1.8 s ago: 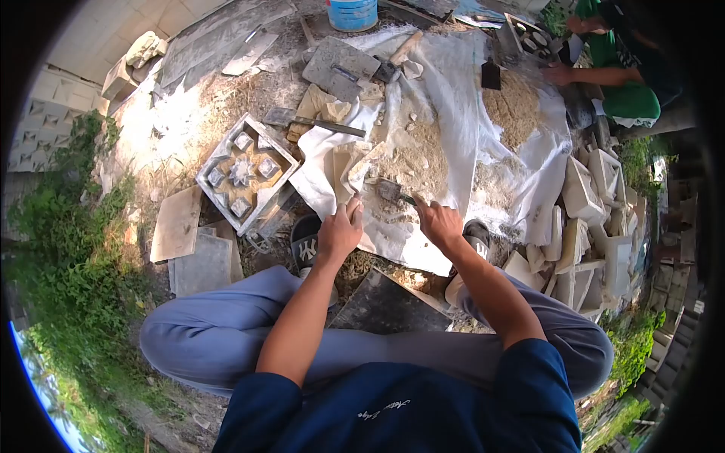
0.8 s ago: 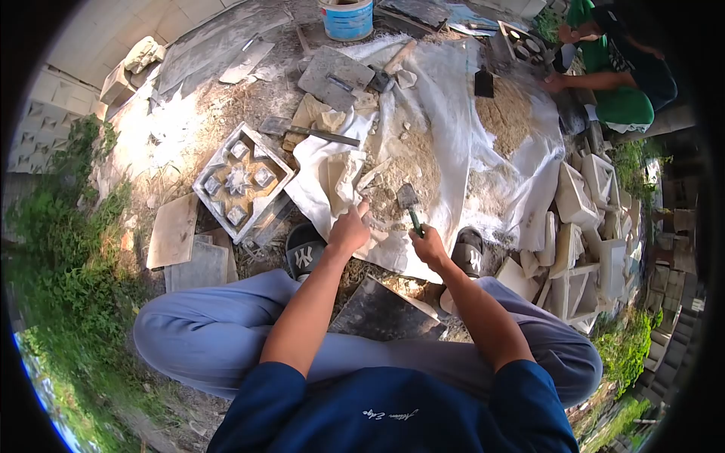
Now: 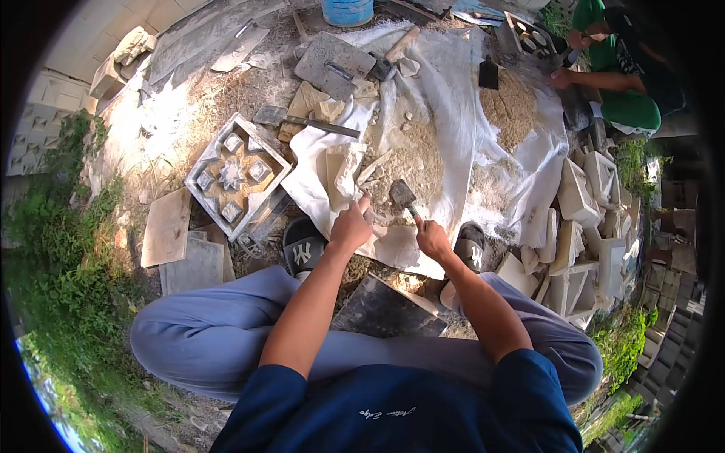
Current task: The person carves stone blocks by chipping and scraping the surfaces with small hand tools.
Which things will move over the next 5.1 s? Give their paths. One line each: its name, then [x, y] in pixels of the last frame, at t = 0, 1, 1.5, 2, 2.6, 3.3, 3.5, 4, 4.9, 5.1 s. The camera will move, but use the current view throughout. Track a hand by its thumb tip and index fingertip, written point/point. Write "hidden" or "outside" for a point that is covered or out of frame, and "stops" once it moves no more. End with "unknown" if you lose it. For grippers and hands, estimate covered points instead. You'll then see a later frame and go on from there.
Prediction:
flat metal chisel with green handle: [407, 200] [412, 194] [413, 193] [414, 191] [418, 179] [421, 183] [428, 152] [420, 157] [415, 182] [415, 184]
left hand: [367, 212]/[362, 202] [371, 211]/[361, 199] [370, 212]/[364, 196] [370, 211]/[361, 202] [371, 211]/[362, 200] [375, 200]/[359, 199] [376, 202]/[371, 194] [374, 201]/[369, 191] [382, 190]/[368, 185] [385, 184]/[370, 176]
right hand: [417, 216]/[421, 235] [425, 206]/[433, 225] [426, 204]/[437, 224] [427, 200]/[438, 222] [427, 200]/[434, 222] [428, 203]/[435, 219] [433, 178]/[431, 197] [426, 179]/[428, 201] [424, 196]/[428, 215] [424, 201]/[426, 221]

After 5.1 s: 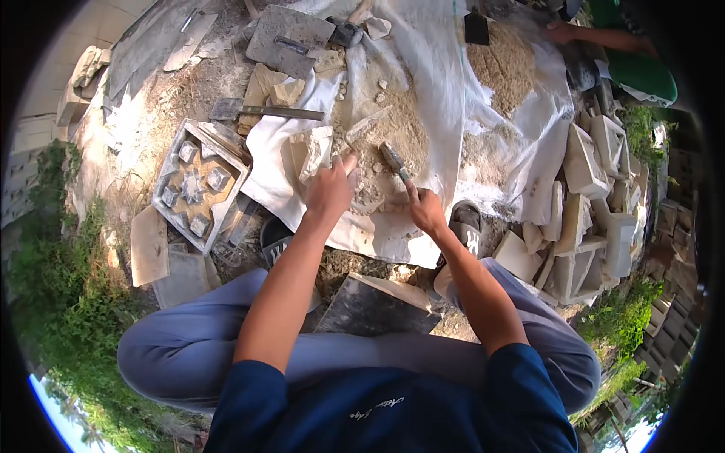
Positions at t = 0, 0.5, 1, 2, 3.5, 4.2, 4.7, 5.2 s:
flat metal chisel with green handle: [397, 164] [404, 166] [388, 163] [374, 155] [369, 194] [375, 195] [381, 180] [400, 160]
left hand: [357, 173]/[340, 165] [344, 189]/[329, 180] [340, 201]/[325, 193] [350, 204]/[333, 195] [337, 215]/[319, 212] [340, 217]/[325, 211] stops
right hand: [407, 184]/[413, 204] [414, 184]/[421, 208] [400, 183]/[409, 202] [384, 181]/[392, 195] [384, 210]/[399, 222] [388, 208]/[403, 219] [393, 197]/[404, 213] [407, 182]/[412, 202]

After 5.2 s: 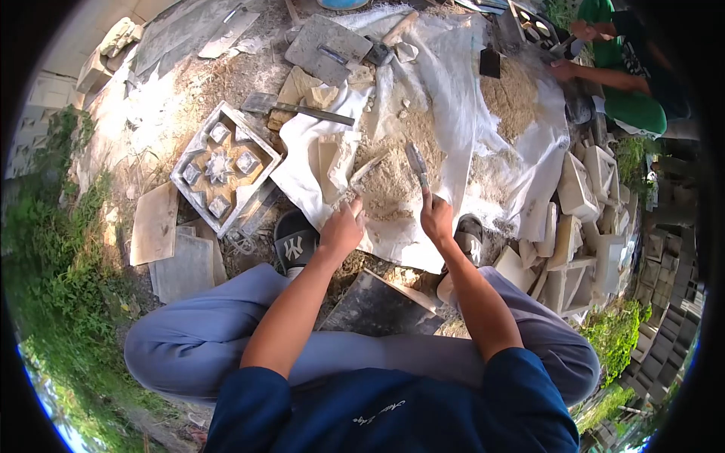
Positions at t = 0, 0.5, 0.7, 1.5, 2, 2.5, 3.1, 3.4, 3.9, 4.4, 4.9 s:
flat metal chisel with green handle: [419, 169] [432, 156] [427, 176] [415, 167] [398, 179] [395, 177] [385, 194] [401, 177] [389, 187] [387, 188] [381, 189]
left hand: [363, 215]/[350, 206] [369, 210]/[353, 205] [374, 204]/[360, 197] [371, 206]/[359, 197] [358, 208]/[350, 198] [362, 218]/[355, 205] [363, 215]/[358, 201] stops
right hand: [425, 188]/[426, 209] [434, 179]/[431, 196] [434, 191]/[436, 211] [424, 187]/[426, 209] [406, 203]/[410, 214] [403, 201]/[405, 213] [395, 210]/[402, 218] [406, 200]/[408, 210] [399, 206]/[406, 217] [399, 209]/[407, 218] [393, 207]/[401, 217]

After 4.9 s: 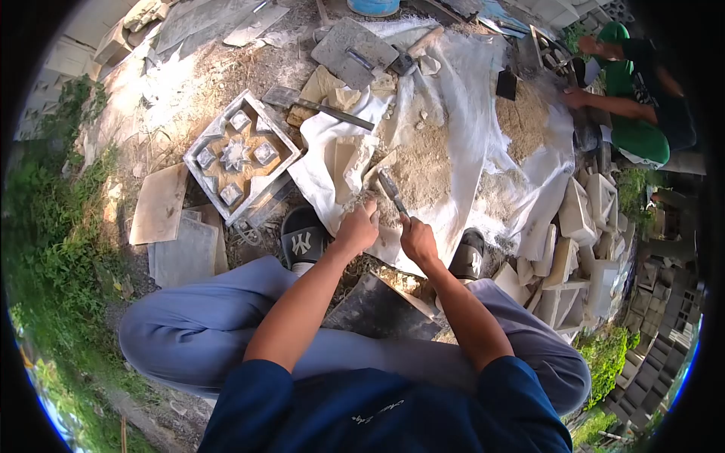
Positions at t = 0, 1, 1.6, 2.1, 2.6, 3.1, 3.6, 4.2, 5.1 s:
flat metal chisel with green handle: [393, 195] [420, 168] [399, 191] [406, 192] [416, 170] [421, 172] [421, 175] [420, 174] [411, 180]
right hand: [403, 214]/[410, 224] [424, 198]/[424, 211] [413, 213]/[419, 221] [416, 211]/[421, 221] [420, 191]/[425, 202] [433, 187]/[437, 200] [430, 193]/[432, 214] [425, 203]/[427, 217] [413, 213]/[418, 221]

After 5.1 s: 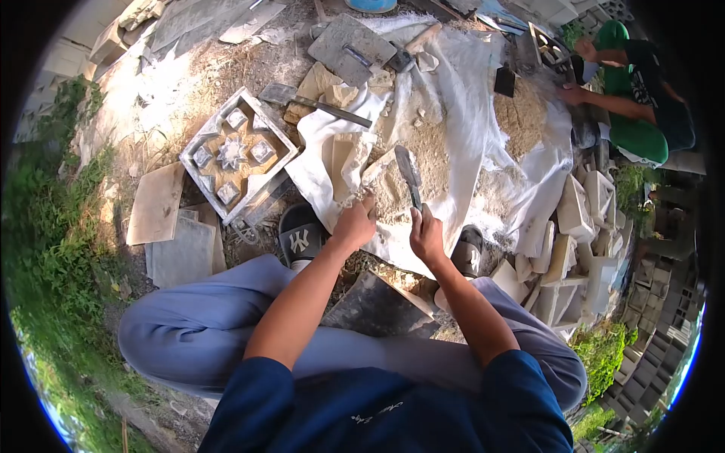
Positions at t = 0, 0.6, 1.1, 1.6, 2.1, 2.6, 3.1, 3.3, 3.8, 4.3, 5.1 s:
flat metal chisel with green handle: [409, 178] [387, 204] [392, 200] [402, 193] [413, 181] [414, 178] [415, 172] [406, 191] [399, 198] [412, 196] [418, 191]
left hand: [376, 212]/[365, 209] [376, 210]/[369, 204] [375, 208]/[371, 198] [372, 211]/[370, 197] [371, 212]/[367, 199] [372, 212]/[370, 199] stops
right hand: [412, 211]/[417, 218] [400, 229]/[409, 232] [407, 222]/[415, 230] [414, 217]/[423, 227] [424, 208]/[430, 220] [424, 207]/[429, 219] [422, 203]/[427, 215] [414, 217]/[421, 222] [408, 224]/[416, 230] [419, 221]/[427, 228] [420, 220]/[429, 223]

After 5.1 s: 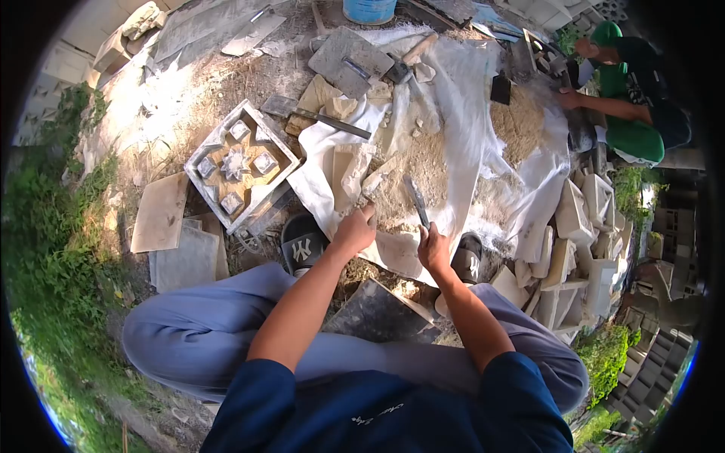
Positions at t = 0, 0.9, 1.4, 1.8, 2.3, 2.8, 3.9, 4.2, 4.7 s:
flat metal chisel with green handle: [417, 200] [427, 203] [412, 214] [423, 207] [414, 213] [411, 213] [412, 193] [414, 207] [412, 208]

